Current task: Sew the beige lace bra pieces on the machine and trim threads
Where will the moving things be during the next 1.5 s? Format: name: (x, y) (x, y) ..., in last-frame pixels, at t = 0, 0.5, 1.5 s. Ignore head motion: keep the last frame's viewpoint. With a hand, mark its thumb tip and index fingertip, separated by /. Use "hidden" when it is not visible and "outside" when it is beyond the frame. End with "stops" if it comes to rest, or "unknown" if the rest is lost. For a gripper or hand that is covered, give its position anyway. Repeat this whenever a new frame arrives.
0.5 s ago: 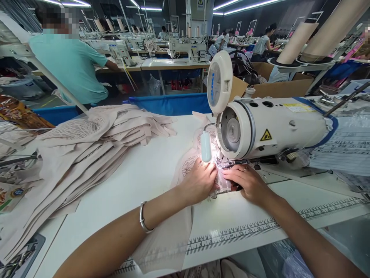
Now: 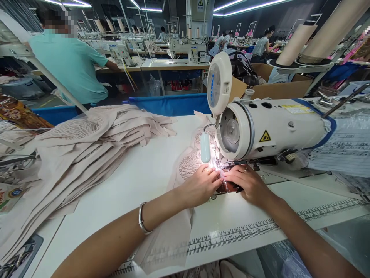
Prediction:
beige lace bra piece with sheer wing: (183, 181) (181, 179) (181, 157)
left hand: (213, 184)/(222, 182) (211, 176)/(218, 175) (139, 143)/(133, 128)
right hand: (237, 178)/(224, 179) (240, 177)/(224, 178) (249, 194)/(233, 193)

